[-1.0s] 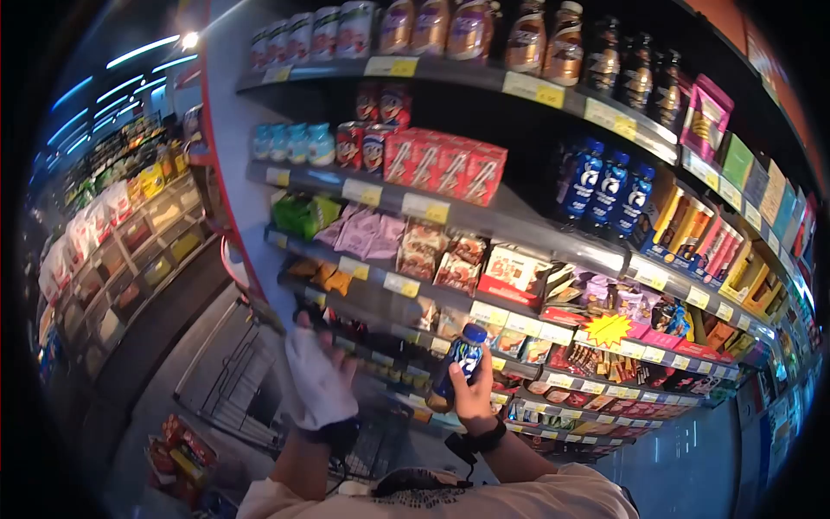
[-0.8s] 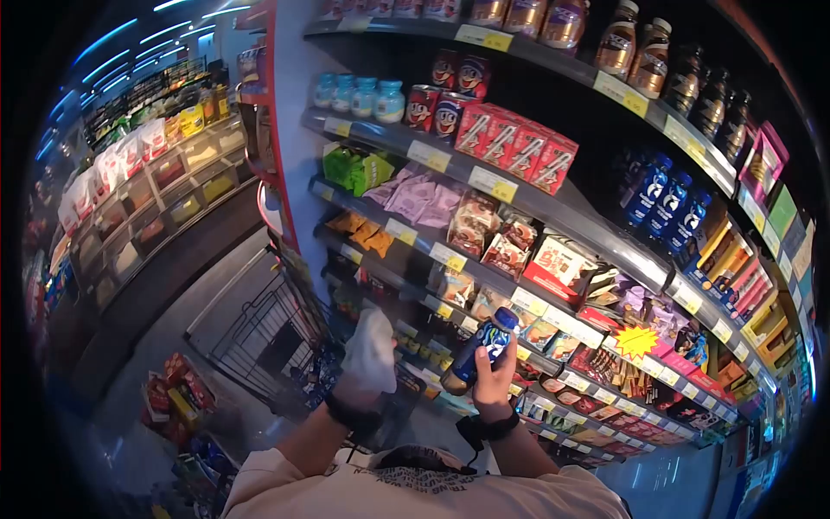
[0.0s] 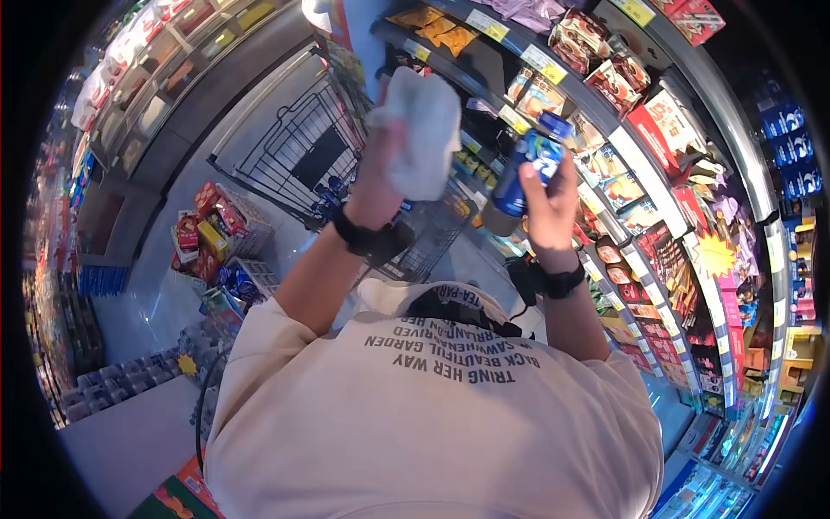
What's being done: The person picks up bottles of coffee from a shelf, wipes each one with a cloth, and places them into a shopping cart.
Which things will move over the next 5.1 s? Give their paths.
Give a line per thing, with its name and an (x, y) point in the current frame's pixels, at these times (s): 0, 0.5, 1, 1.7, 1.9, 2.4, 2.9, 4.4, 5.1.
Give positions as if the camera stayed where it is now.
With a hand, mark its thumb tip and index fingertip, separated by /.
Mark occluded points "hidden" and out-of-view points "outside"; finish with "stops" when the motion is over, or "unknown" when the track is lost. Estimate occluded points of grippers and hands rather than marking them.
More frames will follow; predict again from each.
blue coffee bottle: (528, 173) (570, 146) (474, 188) (521, 224) (548, 188) (441, 162) (482, 188) (748, 45) (742, 47)
white cloth: (421, 132) (469, 194) (450, 237) (495, 192) (456, 175) (402, 202) (433, 208) (428, 202) (441, 221)
left hand: (397, 131)/(418, 91) (466, 157)/(498, 152) (466, 225)/(483, 200) (493, 180)/(493, 164) (490, 187)/(491, 141) (447, 206)/(450, 166) (458, 210)/(473, 181) (421, 175)/(451, 188) (439, 194)/(464, 208)
right hand: (524, 166)/(542, 137) (545, 148)/(606, 118) (467, 217)/(489, 141) (515, 243)/(536, 198) (521, 215)/(571, 157) (423, 203)/(443, 108) (458, 213)/(467, 164) unknown

